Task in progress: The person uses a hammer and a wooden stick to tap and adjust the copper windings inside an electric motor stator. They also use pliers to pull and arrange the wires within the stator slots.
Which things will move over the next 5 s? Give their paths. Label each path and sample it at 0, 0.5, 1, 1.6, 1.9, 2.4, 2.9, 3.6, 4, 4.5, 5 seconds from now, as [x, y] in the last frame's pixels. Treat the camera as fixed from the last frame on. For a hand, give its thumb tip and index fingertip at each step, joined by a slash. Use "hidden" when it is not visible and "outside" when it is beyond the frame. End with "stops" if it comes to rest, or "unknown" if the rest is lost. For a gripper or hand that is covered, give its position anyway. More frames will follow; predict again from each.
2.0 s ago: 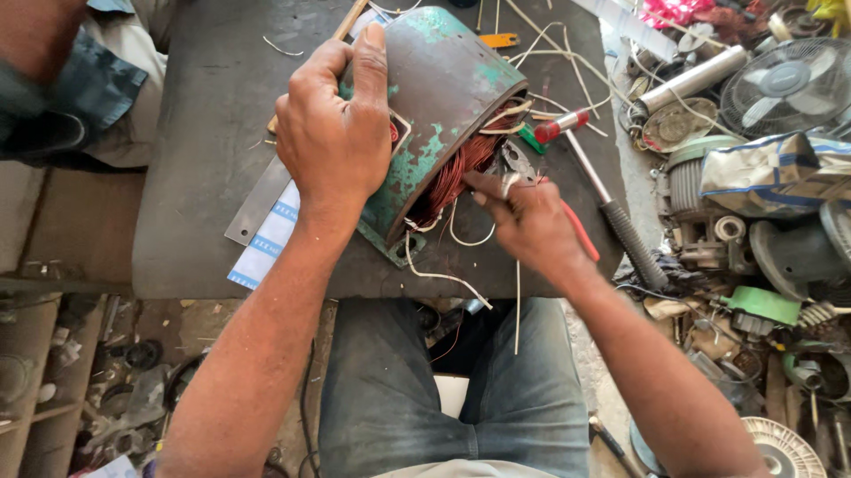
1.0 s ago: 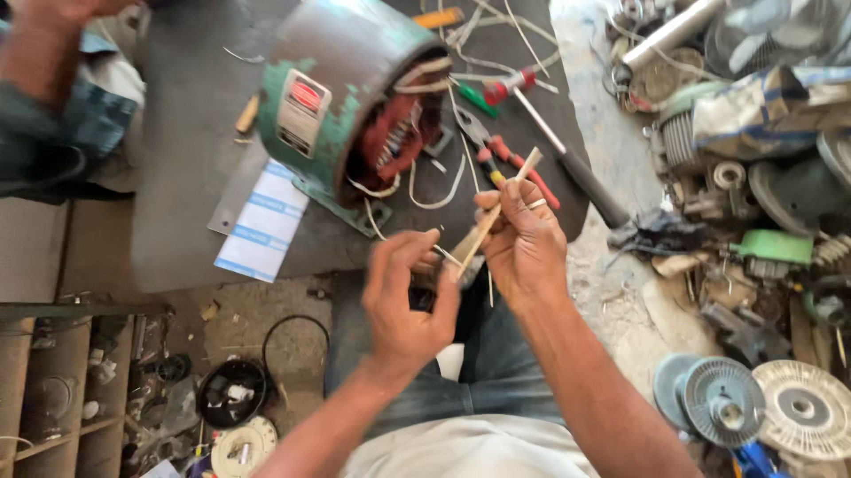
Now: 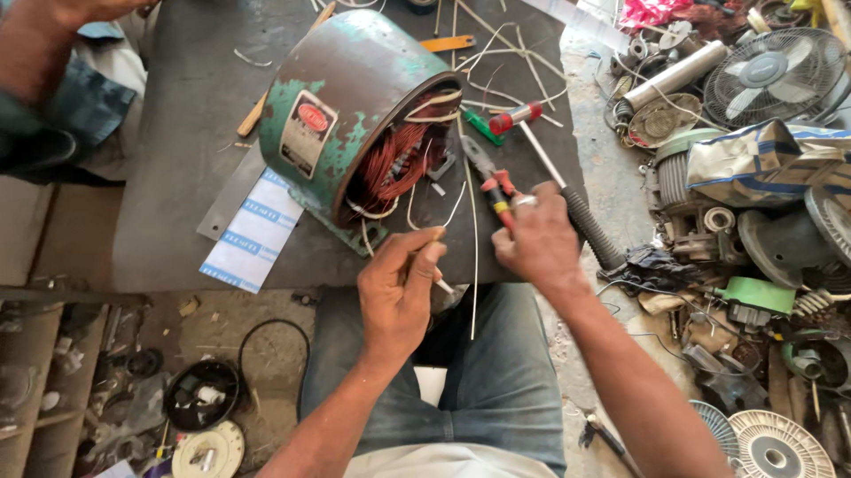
thin wooden stick: [433, 272] [436, 277] [442, 278] [447, 226] [445, 210] [441, 181] [425, 179] [422, 174] [421, 172] [446, 197] [450, 196]
red-handled pliers: [496, 190] [501, 282] [503, 283] [525, 190] stops
red-headed mallet hammer: [553, 173] [553, 173] [553, 173] [553, 173] [553, 173] [553, 173] [553, 173] [553, 173] [553, 173] [553, 173] [575, 147]
left hand: [433, 251]/[439, 235] [441, 246]/[444, 231] [447, 250]/[448, 234] [430, 200]/[434, 192] [434, 201]/[426, 183] [425, 238]/[404, 196] [428, 229]/[405, 179] [438, 232]/[404, 175] [434, 223]/[430, 218] [443, 212]/[453, 196] [448, 210]/[456, 191]
right hand: [505, 225]/[515, 196] [538, 343]/[529, 327] [536, 344]/[533, 333] [462, 240]/[463, 192] [464, 193]/[454, 146] [453, 195]/[445, 165] [443, 209]/[428, 176] [443, 209]/[420, 165] [434, 176]/[443, 159] [436, 172]/[445, 166] [560, 134]/[576, 130]

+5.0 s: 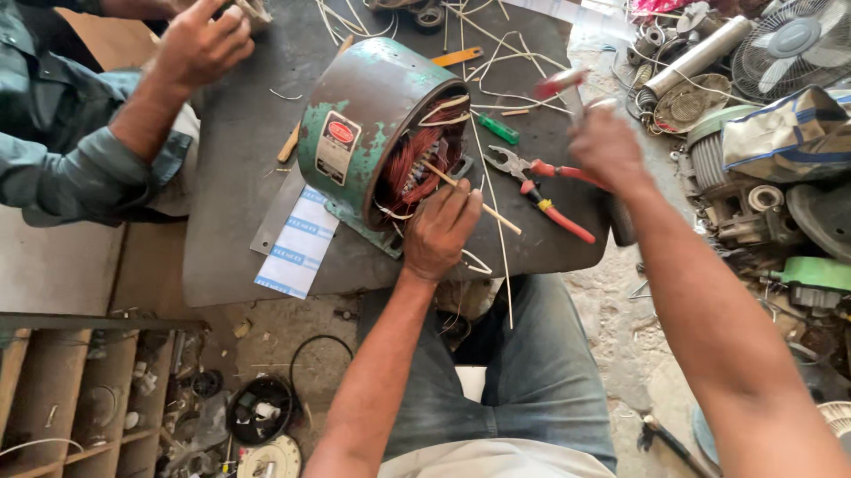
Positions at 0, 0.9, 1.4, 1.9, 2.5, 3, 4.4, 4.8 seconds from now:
red-headed mallet hammer: [592, 139] [509, 309] [514, 301] [505, 298] [504, 296] [495, 305] [507, 293] [500, 293]
left hand: [470, 210]/[476, 191] [470, 207]/[477, 190] [466, 204]/[473, 189] [461, 201]/[469, 187] [460, 193]/[464, 186] [457, 208]/[472, 196] stops
right hand: [575, 128]/[591, 123] [538, 288]/[508, 296] [529, 278]/[505, 289] [530, 274]/[502, 287] [522, 268]/[499, 284] [520, 277]/[492, 292] [524, 264]/[505, 284] [510, 269]/[502, 283]

